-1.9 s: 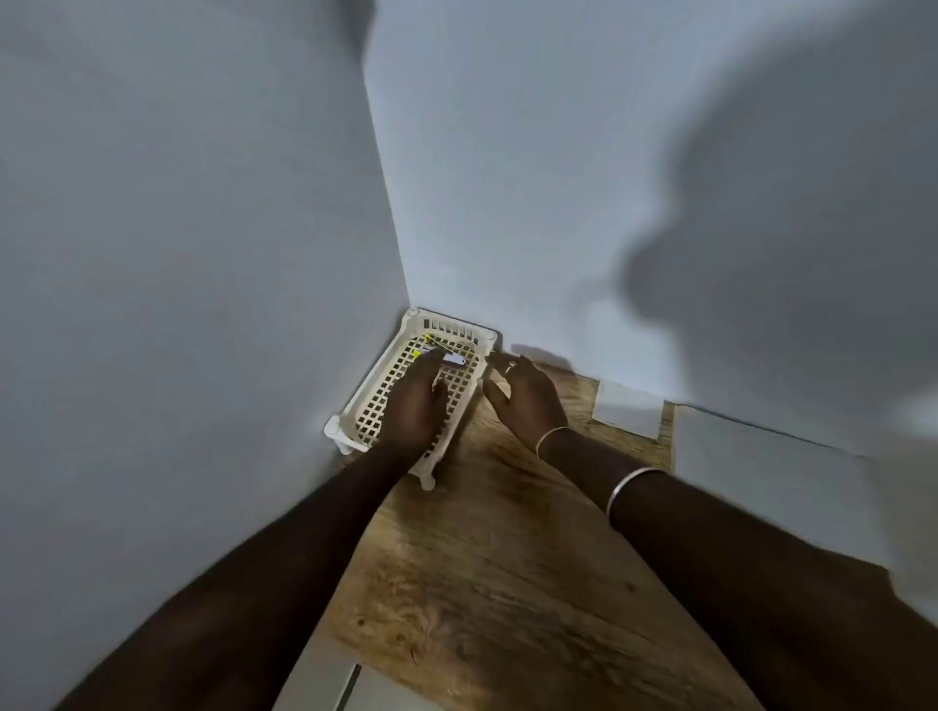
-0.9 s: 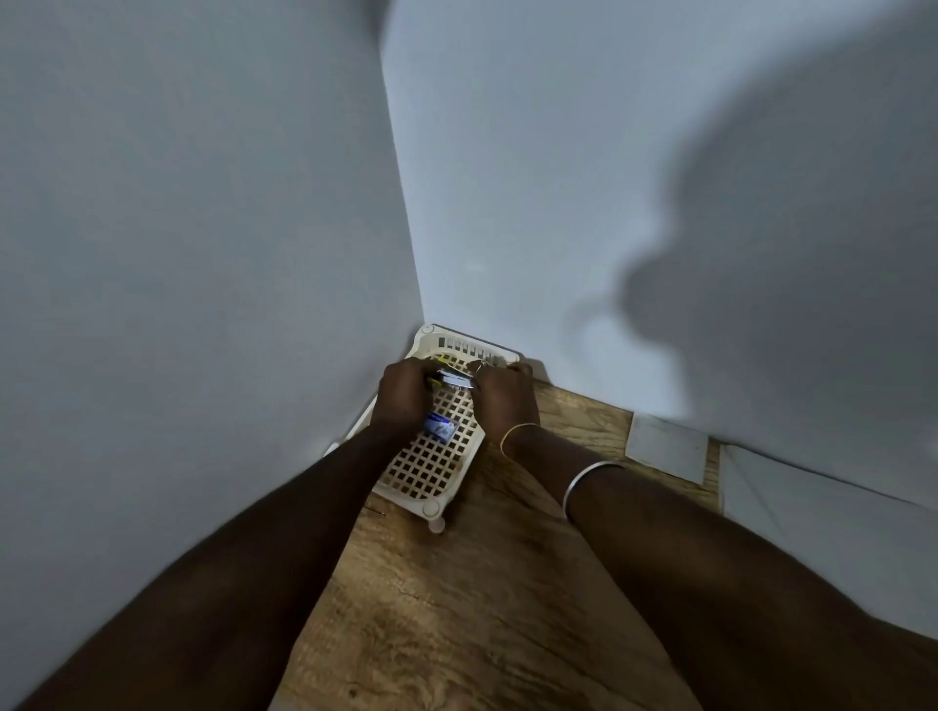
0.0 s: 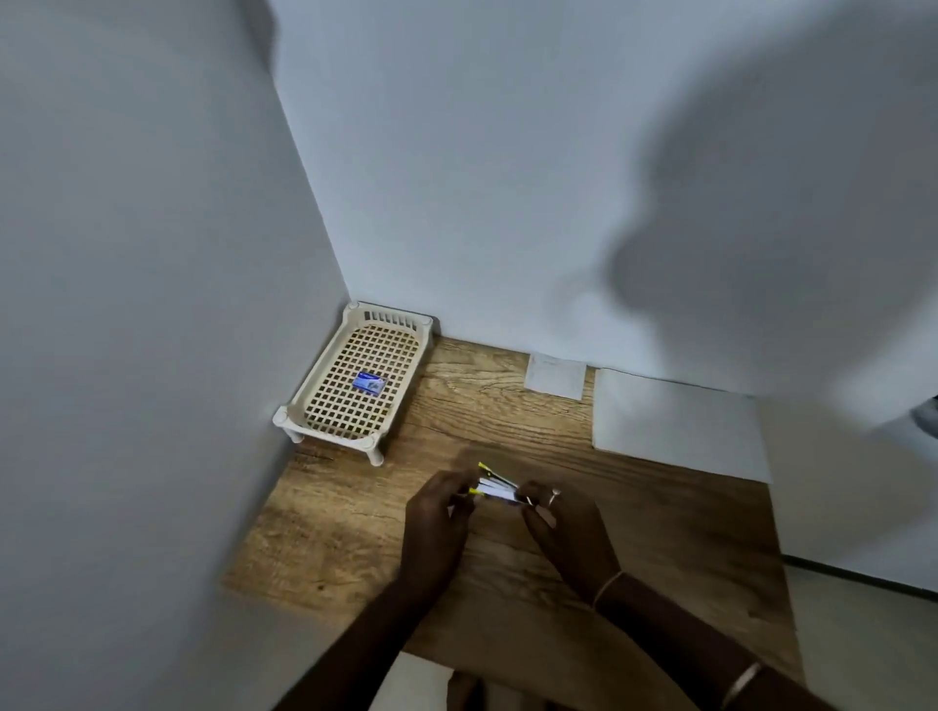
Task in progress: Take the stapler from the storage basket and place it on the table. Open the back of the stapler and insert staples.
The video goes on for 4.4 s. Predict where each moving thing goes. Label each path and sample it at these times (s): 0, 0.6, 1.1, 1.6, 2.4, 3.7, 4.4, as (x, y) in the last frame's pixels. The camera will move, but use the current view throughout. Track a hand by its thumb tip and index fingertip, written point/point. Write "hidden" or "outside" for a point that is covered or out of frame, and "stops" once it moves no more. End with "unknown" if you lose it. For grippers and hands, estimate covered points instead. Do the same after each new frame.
yellow and silver stapler: (497, 487) (520, 482) (506, 464) (504, 454) (523, 450) (517, 466) (513, 475)
left hand: (474, 501)/(481, 473) (493, 484)/(482, 460) (499, 468)/(511, 461) (504, 461)/(512, 449) (492, 421)/(500, 406) (488, 422)/(503, 412) (491, 436)/(501, 421)
right hand: (525, 508)/(520, 491) (538, 505)/(538, 497) (521, 489)/(518, 480) (513, 478)/(511, 475) (533, 480)/(543, 467) (504, 443)/(502, 436) (516, 460)/(515, 455)

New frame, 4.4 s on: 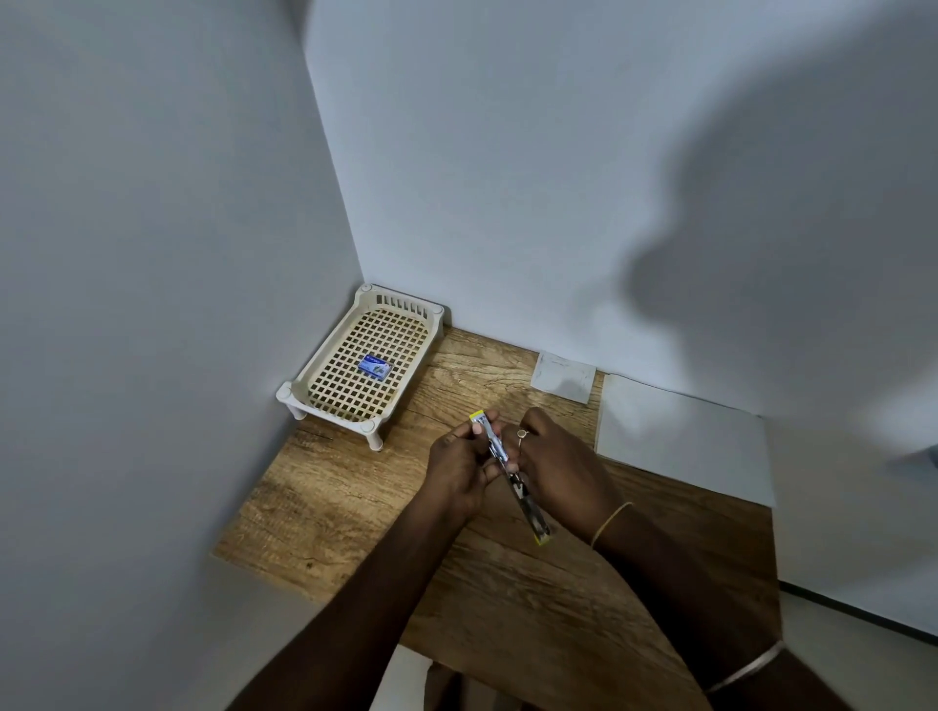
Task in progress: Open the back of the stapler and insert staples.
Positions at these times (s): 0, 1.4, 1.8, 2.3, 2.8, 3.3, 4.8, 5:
yellow and silver stapler: (510, 475) (498, 435) (504, 450) (509, 466) (518, 503) (513, 504) (504, 493) (501, 494)
left hand: (492, 433)/(504, 418) (483, 395)/(502, 384) (488, 402)/(504, 391) (494, 414)/(510, 406) (493, 467)/(507, 461) (494, 455)/(508, 455) (484, 444)/(500, 444) (480, 448)/(496, 443)
right hand: (514, 460)/(514, 455) (508, 446)/(504, 442) (519, 435)/(508, 428) (512, 449)/(505, 446) (523, 461)/(508, 462) (514, 476)/(505, 471) (508, 467)/(492, 458) (504, 457)/(490, 457)

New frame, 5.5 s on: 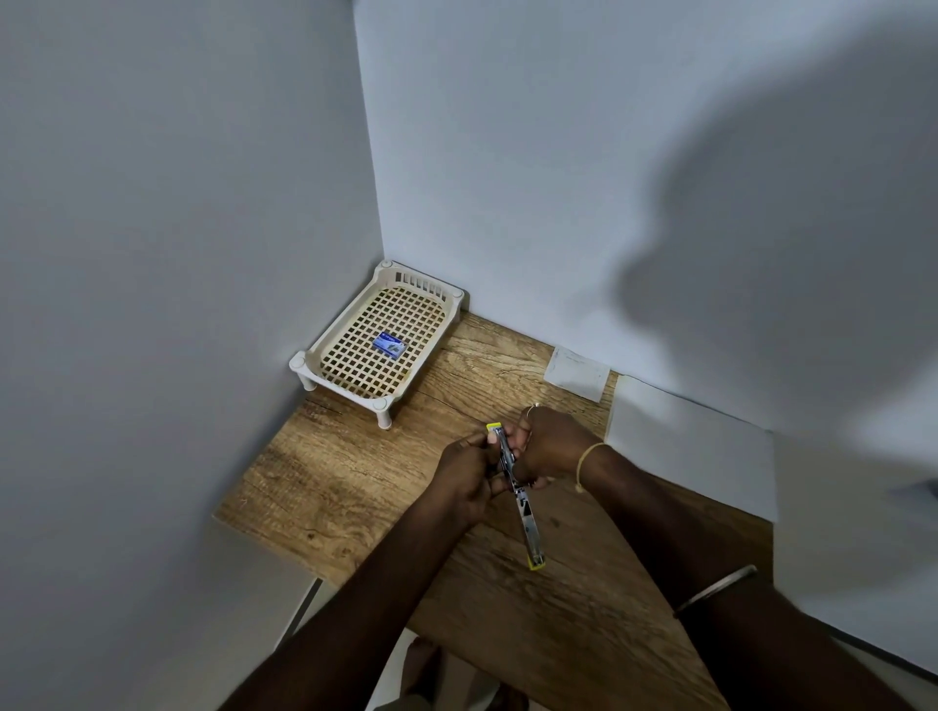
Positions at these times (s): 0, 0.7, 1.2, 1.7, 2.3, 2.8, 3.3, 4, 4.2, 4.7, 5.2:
yellow and silver stapler: (516, 491) (517, 500) (517, 496) (517, 498) (516, 499) (518, 501) (520, 507) (514, 502) (514, 497) (520, 495) (536, 507)
short strip of staples: hidden hidden hidden hidden hidden hidden hidden hidden hidden (577, 508) (595, 524)
left hand: (501, 442)/(518, 440) (499, 451)/(515, 448) (500, 443)/(515, 440) (501, 445)/(516, 442) (502, 449)/(514, 446) (504, 455)/(519, 447) (515, 465)/(534, 453) (506, 450)/(525, 446) (500, 449)/(519, 443) (503, 462)/(514, 453) (517, 492)/(514, 478)
right hand: (518, 478)/(517, 450) (511, 458)/(514, 454) (523, 474)/(510, 454) (520, 478)/(508, 462) (523, 478)/(518, 468) (515, 479)/(515, 469) (525, 483)/(526, 477) (548, 458)/(555, 459) (552, 474)/(551, 462) (540, 534)/(550, 507) (573, 535)/(572, 526)

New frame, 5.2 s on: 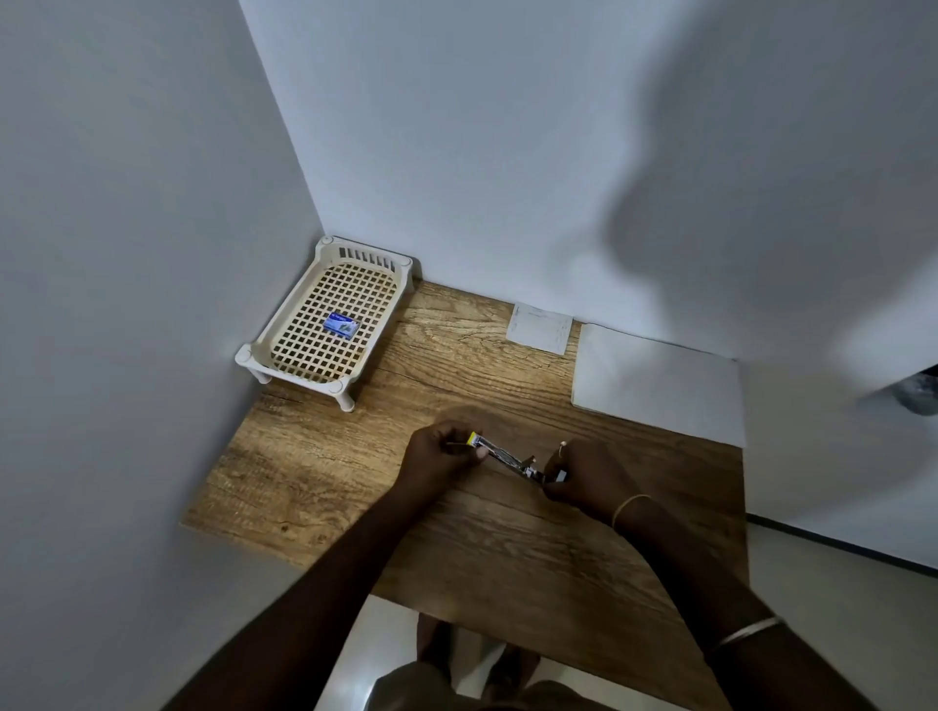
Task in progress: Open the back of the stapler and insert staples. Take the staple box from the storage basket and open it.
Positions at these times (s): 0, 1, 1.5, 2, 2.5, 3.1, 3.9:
yellow and silver stapler: (519, 465) (524, 484) (514, 481) stops
short strip of staples: (561, 475) (601, 515) (596, 537) (591, 558) (599, 561) (592, 555) (592, 555)
left hand: (486, 455)/(481, 442) (475, 481)/(478, 454) (473, 482)/(466, 442) (558, 577)/(559, 571) (545, 578)/(545, 572) (442, 445)/(445, 433) (316, 332)/(316, 306)
right hand: (545, 489)/(544, 480) (582, 530)/(580, 517) (603, 555)/(592, 540) (581, 571)/(583, 529) (578, 572)/(584, 528) (474, 427)/(478, 408) (350, 327)/(359, 309)

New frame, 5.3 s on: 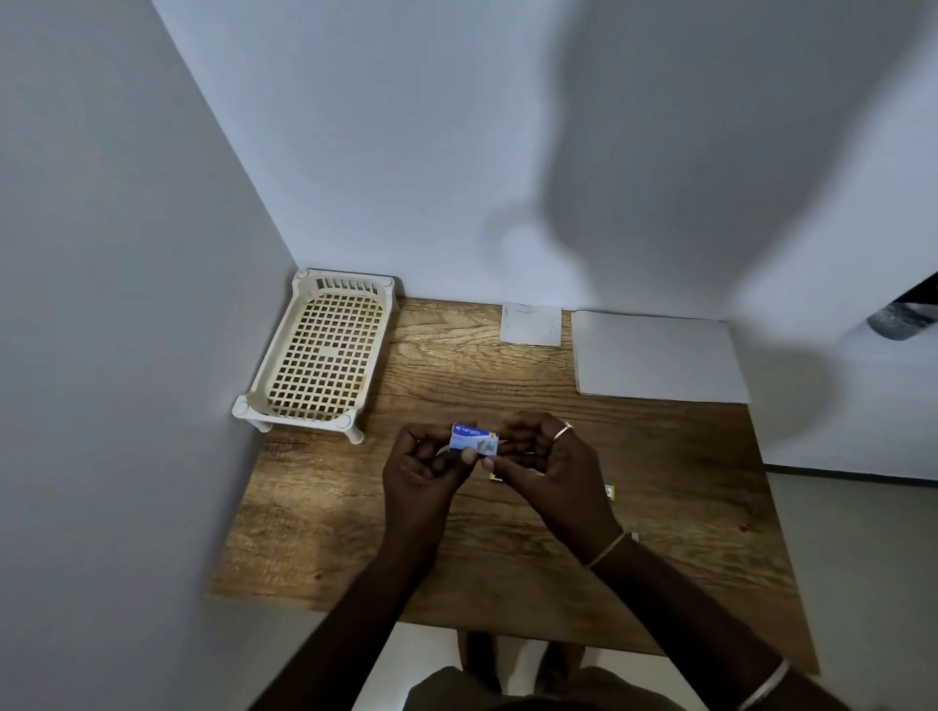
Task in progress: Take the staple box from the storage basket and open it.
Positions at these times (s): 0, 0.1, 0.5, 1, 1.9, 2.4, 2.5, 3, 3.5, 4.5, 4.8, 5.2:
small blue staple box: (473, 440) (478, 441) (483, 442) (484, 433) (493, 452) (495, 457) (496, 460) (518, 498) (528, 550) (607, 559) (585, 530) (586, 533)
strip of staples: hidden hidden hidden hidden hidden hidden hidden (548, 498) (554, 543) (632, 558) (616, 531) (621, 543)
left hand: (472, 451)/(450, 435) (472, 449)/(453, 436) (479, 446)/(458, 425) (483, 439)/(466, 410) (495, 460)/(485, 427) (496, 461)/(484, 432) (495, 462)/(483, 433) (516, 511)/(505, 480) (527, 562)/(516, 529) (603, 577)/(599, 534) (576, 544)/(584, 513) (584, 551)/(582, 520)
right hand: (485, 460)/(503, 423) (491, 461)/(508, 423) (509, 464)/(520, 427) (518, 444)/(521, 434) (516, 464)/(514, 452) (521, 472)/(513, 462) (522, 475)/(516, 467) (554, 509)/(558, 507) (553, 553)/(562, 552) (634, 569)/(640, 561) (617, 541)/(620, 536) (619, 548)/(625, 546)

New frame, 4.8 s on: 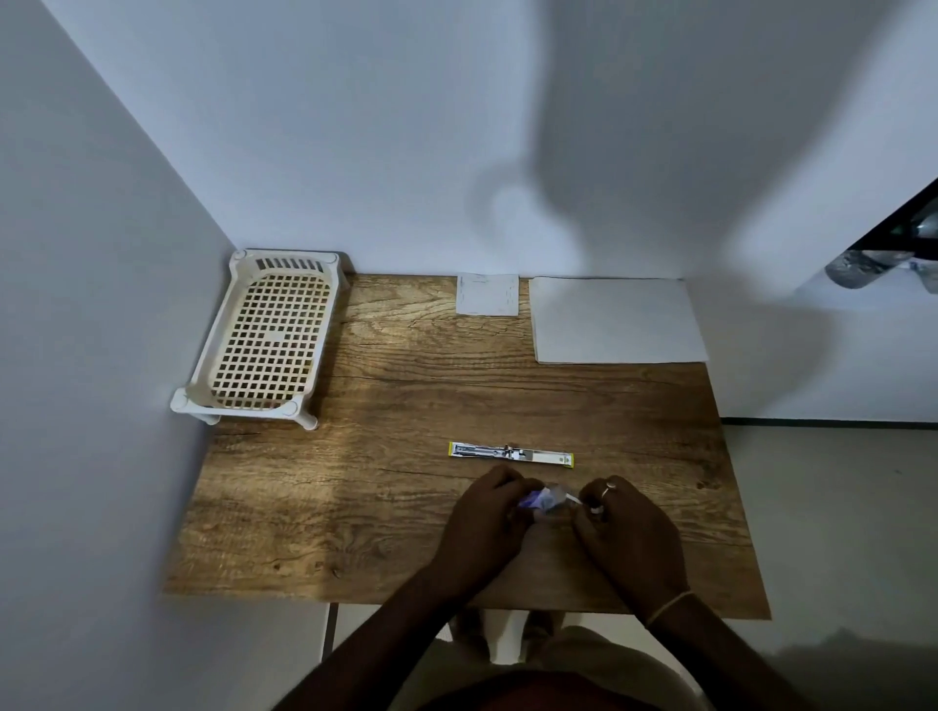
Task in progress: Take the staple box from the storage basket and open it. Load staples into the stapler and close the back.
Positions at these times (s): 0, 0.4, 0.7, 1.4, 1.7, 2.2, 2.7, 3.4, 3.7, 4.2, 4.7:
yellow and silver stapler: (510, 453) (510, 453) (510, 453) (510, 453) (510, 453) (510, 453) (463, 450) (466, 440) (465, 438) (466, 443) (468, 387)
small blue staple box: (541, 500) (542, 502) (563, 528) (564, 523) (556, 527) stops
strip of staples: (573, 498) (578, 510) (584, 522) (576, 508) (515, 460) (482, 442) (482, 452) (480, 439) (476, 440) (474, 442) (481, 386)
left hand: (533, 514)/(541, 483) (542, 520)/(541, 489) (553, 531)/(562, 505) (543, 518)/(558, 486) (510, 463)/(510, 448) (481, 446)/(482, 431) (480, 457)/(483, 409) (466, 457)/(473, 411) (462, 443)/(472, 404) (465, 445)/(477, 404) (469, 392)/(467, 375)
right hand: (573, 508)/(577, 503) (577, 515)/(582, 512) (588, 530)/(591, 516) (582, 526)/(586, 507) (523, 470)/(524, 457) (483, 443)/(481, 434) (483, 448)/(483, 439) (491, 441)/(483, 432) (484, 442)/(477, 434) (485, 454)/(480, 448) (492, 400)/(483, 387)

